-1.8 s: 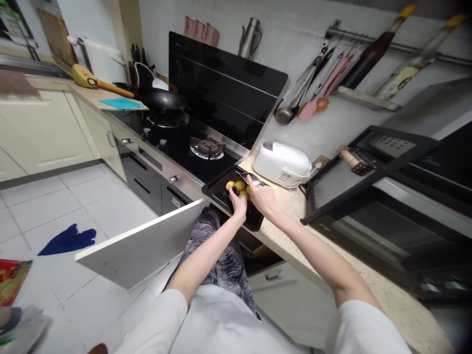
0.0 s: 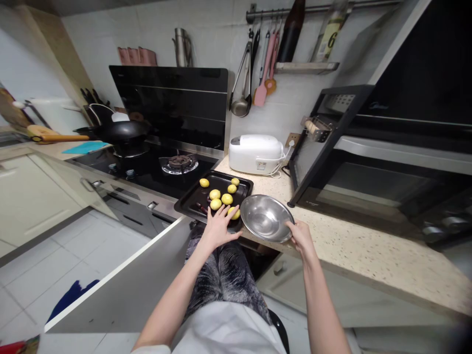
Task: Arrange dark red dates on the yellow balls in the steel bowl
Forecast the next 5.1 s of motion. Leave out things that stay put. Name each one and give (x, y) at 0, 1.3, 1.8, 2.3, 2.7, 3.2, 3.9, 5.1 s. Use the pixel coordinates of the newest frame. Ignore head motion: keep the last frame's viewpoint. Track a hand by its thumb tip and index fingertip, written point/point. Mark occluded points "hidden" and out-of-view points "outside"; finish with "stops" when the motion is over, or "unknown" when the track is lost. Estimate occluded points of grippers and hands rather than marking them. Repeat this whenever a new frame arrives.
yellow ball: (234, 212) (239, 218) (264, 213) (260, 210) (253, 206) stops
yellow ball: (227, 199) (227, 199) (227, 199) (227, 199) (227, 199) (225, 195) (262, 212) (261, 210)
left hand: (241, 233)/(240, 206) (236, 227)/(236, 213) (237, 227)/(241, 215) (235, 229)/(239, 217) (220, 203)/(224, 193) (223, 199)/(225, 191) (248, 232)/(254, 211) (209, 205)/(212, 196)
right hand: (285, 222)/(287, 227) (247, 229)/(249, 213) (258, 218)/(260, 207) (259, 215)/(256, 205) (264, 216)/(259, 207) (267, 225)/(262, 222) (258, 217)/(261, 209) (264, 221)/(262, 217)

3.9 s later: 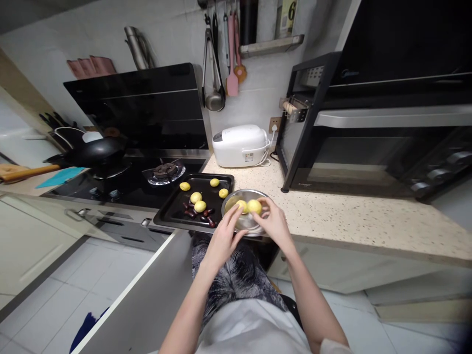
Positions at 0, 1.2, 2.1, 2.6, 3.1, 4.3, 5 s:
yellow ball: (200, 206) (201, 205) (233, 212) (240, 215) stops
yellow ball: (223, 193) (223, 193) (223, 193) (223, 193) (223, 193) (251, 219) (247, 223)
left hand: (245, 230)/(246, 207) (203, 209)/(204, 199) (235, 220)/(232, 205) (232, 224)/(234, 208) (220, 209)/(225, 198) (248, 228)/(253, 213) (247, 233)/(248, 219)
right hand: (252, 212)/(254, 203) (259, 215)/(256, 211) (243, 219)/(242, 209) (240, 220)/(238, 211) (247, 217)/(245, 213) (248, 222)/(247, 213) (250, 226)/(242, 219)

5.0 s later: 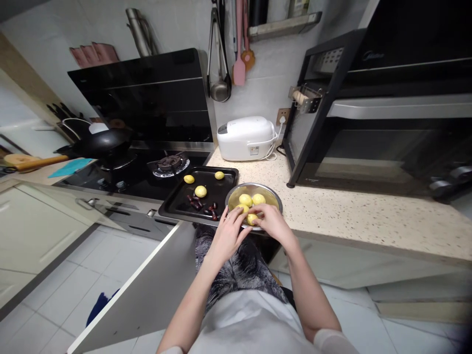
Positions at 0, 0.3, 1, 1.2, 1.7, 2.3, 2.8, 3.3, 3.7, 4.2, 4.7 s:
yellow ball: (201, 191) (201, 191) (211, 190) (231, 203) (253, 214) (265, 211) stops
yellow ball: (189, 179) (189, 179) (189, 179) (189, 179) (189, 179) (189, 179) (189, 179) (189, 179) (191, 178) (213, 176) (254, 203)
left hand: (251, 228)/(252, 214) (229, 208)/(229, 195) (215, 194)/(215, 182) (237, 209)/(236, 193) (254, 230)/(246, 202) (254, 232)/(254, 214) (255, 232)/(254, 214) (232, 210)/(233, 194) (191, 183)/(196, 175) (216, 181)/(215, 175) (256, 209)/(255, 202)
right hand: (254, 221)/(246, 214) (258, 217)/(253, 213) (266, 213)/(263, 214) (259, 218)/(252, 210) (255, 222)/(251, 208) (264, 215)/(260, 205) (267, 212)/(262, 213) (269, 214)/(266, 211) (274, 215)/(270, 213) (276, 215)/(271, 214) (277, 218)/(272, 218)

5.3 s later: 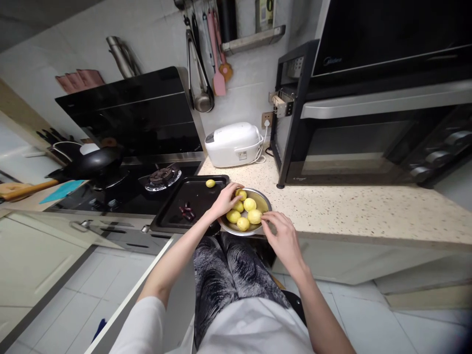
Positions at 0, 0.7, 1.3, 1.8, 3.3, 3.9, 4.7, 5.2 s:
yellow ball: (241, 195) (241, 195) (241, 195) (241, 195) (245, 195) (240, 208) hidden hidden
yellow ball: (210, 183) (211, 183) (242, 209) (248, 206) (258, 212) (257, 214) stops
left hand: (243, 196)/(245, 191) (216, 187)/(216, 183) (245, 215)/(249, 206) (252, 210)/(252, 203) (246, 202)/(247, 192) (240, 212)/(244, 204) (238, 213)/(249, 205) (209, 222)/(207, 212)
right hand: (264, 221)/(259, 221) (264, 222)/(259, 222) (256, 216)/(252, 213) (256, 215)/(254, 209) (263, 215)/(257, 208) (262, 213)/(257, 213) (259, 213)/(256, 210) (247, 221)/(247, 215)

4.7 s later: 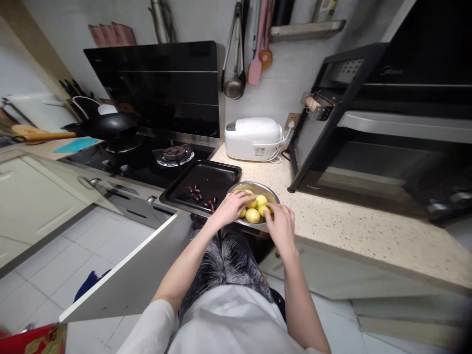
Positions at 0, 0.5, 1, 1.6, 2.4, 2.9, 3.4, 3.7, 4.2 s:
bunch of dark red dates: (201, 198) (201, 198) (201, 198) (201, 198) (193, 199) stops
left hand: (247, 205)/(259, 200) (215, 207)/(215, 197) (221, 207)/(223, 200) (211, 197)/(217, 198) (188, 200)/(181, 195) (180, 195)/(176, 196) unknown
right hand: (267, 210)/(264, 206) (257, 214)/(256, 209) (259, 216)/(258, 212) (261, 218)/(260, 215) (214, 210)/(213, 213) (214, 201)/(209, 201) (199, 192)/(195, 190) (208, 202)/(205, 200) (186, 194)/(185, 193)

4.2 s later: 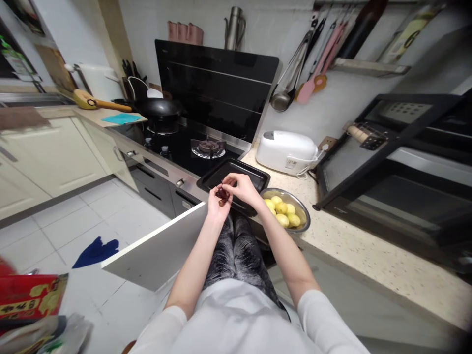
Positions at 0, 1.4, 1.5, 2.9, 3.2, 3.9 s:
bunch of dark red dates: (222, 195) (219, 192) (218, 193) (226, 195) (249, 211) (263, 221)
single dark red date: hidden hidden hidden (237, 180) (261, 202) (294, 200)
left hand: (218, 187)/(220, 186) (213, 183)/(218, 182) (214, 183)/(217, 182) (225, 185)/(226, 186) (252, 198)/(252, 198) (268, 209)/(265, 210)
right hand: (226, 184)/(224, 183) (220, 190)/(220, 184) (217, 186)/(219, 184) (233, 183)/(233, 180) (254, 203)/(254, 200) (292, 204)/(291, 204)

